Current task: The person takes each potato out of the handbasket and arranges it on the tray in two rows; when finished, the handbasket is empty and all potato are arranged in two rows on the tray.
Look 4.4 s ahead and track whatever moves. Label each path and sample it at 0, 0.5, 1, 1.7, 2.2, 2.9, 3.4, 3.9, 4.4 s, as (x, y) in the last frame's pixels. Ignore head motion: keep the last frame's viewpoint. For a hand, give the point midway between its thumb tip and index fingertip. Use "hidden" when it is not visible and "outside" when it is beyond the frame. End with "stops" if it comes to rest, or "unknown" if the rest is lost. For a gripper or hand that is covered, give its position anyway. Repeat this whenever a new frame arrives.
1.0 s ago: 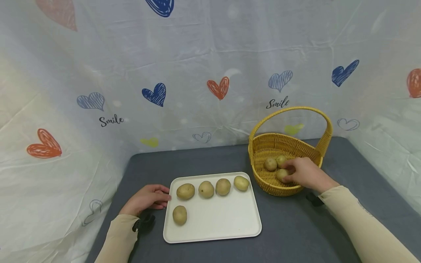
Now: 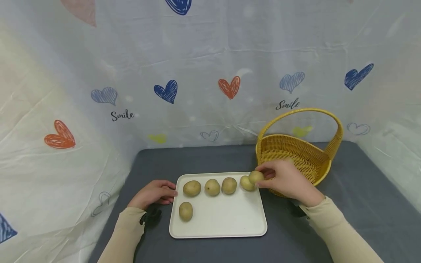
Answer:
round tan potato: (256, 178) (218, 195) (206, 209) stops
right hand: (253, 179) (215, 197) (204, 210) (203, 211) (203, 210) (203, 209) (226, 199) (282, 159) (288, 159)

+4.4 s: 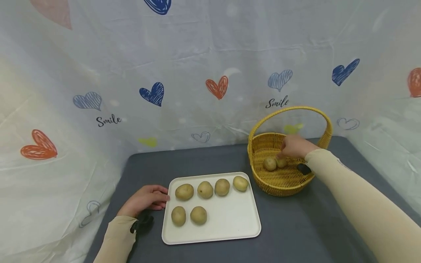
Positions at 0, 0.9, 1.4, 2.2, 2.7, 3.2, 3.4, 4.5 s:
small pale yellow potato: (281, 161) (283, 159) (273, 162) (225, 202) (219, 210) stops
right hand: (280, 158) (280, 158) (271, 162) (222, 203) (216, 211) stops

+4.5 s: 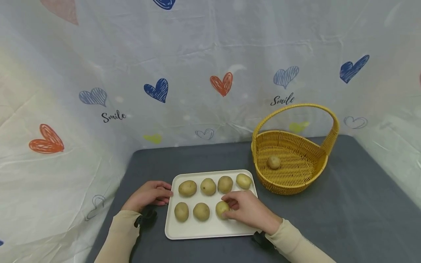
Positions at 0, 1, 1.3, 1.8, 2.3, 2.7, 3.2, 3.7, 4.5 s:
right hand: (220, 210) (220, 207) (220, 207) (236, 190) (274, 155) (271, 157) (271, 160) (270, 160) (269, 169)

